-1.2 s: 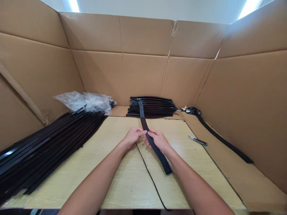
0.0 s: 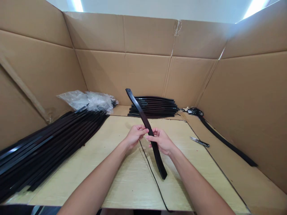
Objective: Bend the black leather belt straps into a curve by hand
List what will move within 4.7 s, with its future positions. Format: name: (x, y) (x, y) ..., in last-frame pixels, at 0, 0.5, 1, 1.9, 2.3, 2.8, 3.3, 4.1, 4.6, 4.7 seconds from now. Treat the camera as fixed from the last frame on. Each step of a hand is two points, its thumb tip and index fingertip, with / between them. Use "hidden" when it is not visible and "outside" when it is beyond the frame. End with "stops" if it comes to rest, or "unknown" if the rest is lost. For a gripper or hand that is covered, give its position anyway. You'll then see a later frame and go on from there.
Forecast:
left hand: (151, 130)/(146, 131) (150, 130)/(144, 133) (150, 127)/(143, 131) (149, 133)/(145, 133) (149, 131)/(141, 133) (147, 125)/(141, 130) (150, 129)/(145, 131) (149, 124)/(143, 131) (148, 130)/(146, 132) (148, 130)/(146, 132)
right hand: (145, 137)/(147, 134) (152, 126)/(150, 133) (153, 126)/(153, 132) (149, 131)/(152, 135) (151, 127)/(151, 136) (150, 129)/(150, 130) (146, 136)/(147, 133) (151, 126)/(151, 130) (145, 139)/(149, 136) (144, 139)/(150, 135)

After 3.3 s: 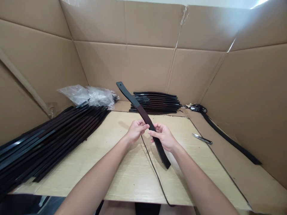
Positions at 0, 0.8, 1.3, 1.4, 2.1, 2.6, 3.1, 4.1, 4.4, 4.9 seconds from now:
left hand: (152, 125)/(147, 127) (150, 120)/(144, 126) (150, 126)/(148, 128) (149, 126)/(147, 128) (149, 120)/(142, 127) (151, 123)/(144, 126) (150, 121)/(145, 127) (149, 123)/(144, 128) (151, 124)/(145, 129) (150, 122)/(145, 126)
right hand: (147, 132)/(149, 129) (153, 122)/(153, 127) (146, 135)/(151, 132) (146, 135)/(151, 132) (153, 122)/(152, 128) (148, 129)/(147, 127) (153, 121)/(153, 126) (151, 125)/(151, 127) (153, 121)/(153, 130) (150, 125)/(151, 126)

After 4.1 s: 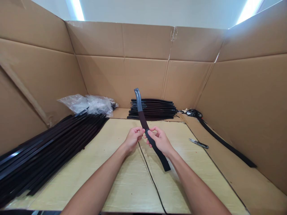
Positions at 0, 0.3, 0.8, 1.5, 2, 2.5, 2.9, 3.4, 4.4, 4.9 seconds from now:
right hand: (147, 131)/(149, 133) (150, 128)/(150, 136) (147, 131)/(148, 132) (146, 133)/(147, 135) (150, 129)/(151, 134) (144, 141)/(144, 137) (145, 135)/(148, 136) (151, 127)/(150, 136) (143, 138)/(148, 136) (150, 128)/(150, 137)

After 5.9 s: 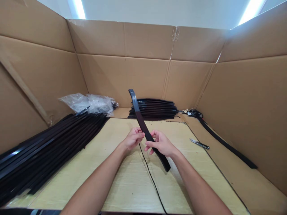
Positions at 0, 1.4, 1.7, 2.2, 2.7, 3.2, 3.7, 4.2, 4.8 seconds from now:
curved black strap with wrapped middle: (147, 133) (150, 139) (150, 140) (151, 142) stops
left hand: (147, 134)/(146, 133) (152, 133)/(145, 140) (153, 135)/(146, 141) (153, 136)/(148, 142) stops
right hand: (144, 143)/(147, 138) (150, 135)/(150, 142) (151, 136)/(149, 146) (152, 136)/(151, 146) unknown

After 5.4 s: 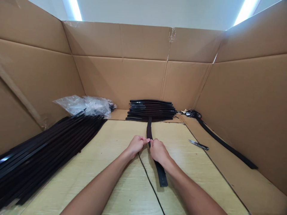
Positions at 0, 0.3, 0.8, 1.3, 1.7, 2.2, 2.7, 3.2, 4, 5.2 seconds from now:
curved black strap with wrapped middle: (151, 145) (151, 144) (151, 143) (151, 143) (150, 146) (148, 150) (148, 148) (146, 140) (146, 131) (146, 131)
right hand: (152, 139)/(151, 146) (151, 138)/(150, 147) (152, 138)/(150, 144) (151, 138)/(150, 145) (152, 142)/(149, 149) (150, 146)/(148, 154) (150, 144)/(148, 151) (146, 137)/(146, 143) (148, 132)/(148, 135) (149, 131)/(146, 135)

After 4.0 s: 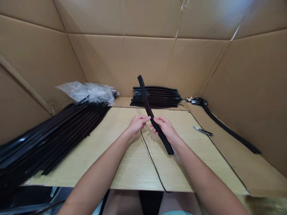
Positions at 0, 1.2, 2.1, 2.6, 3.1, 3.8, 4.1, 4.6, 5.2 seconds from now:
thin black cord: (152, 160) (155, 158) (153, 157) (154, 157) (152, 154) (153, 153) (154, 153) (155, 158) (156, 159)
right hand: (153, 118)/(153, 121) (154, 117)/(151, 120) (150, 121)/(151, 124) (154, 116)/(151, 123) (148, 124)/(148, 123) (155, 114)/(153, 123) (153, 117)/(152, 119) (148, 126)/(152, 125) (154, 116)/(153, 122)

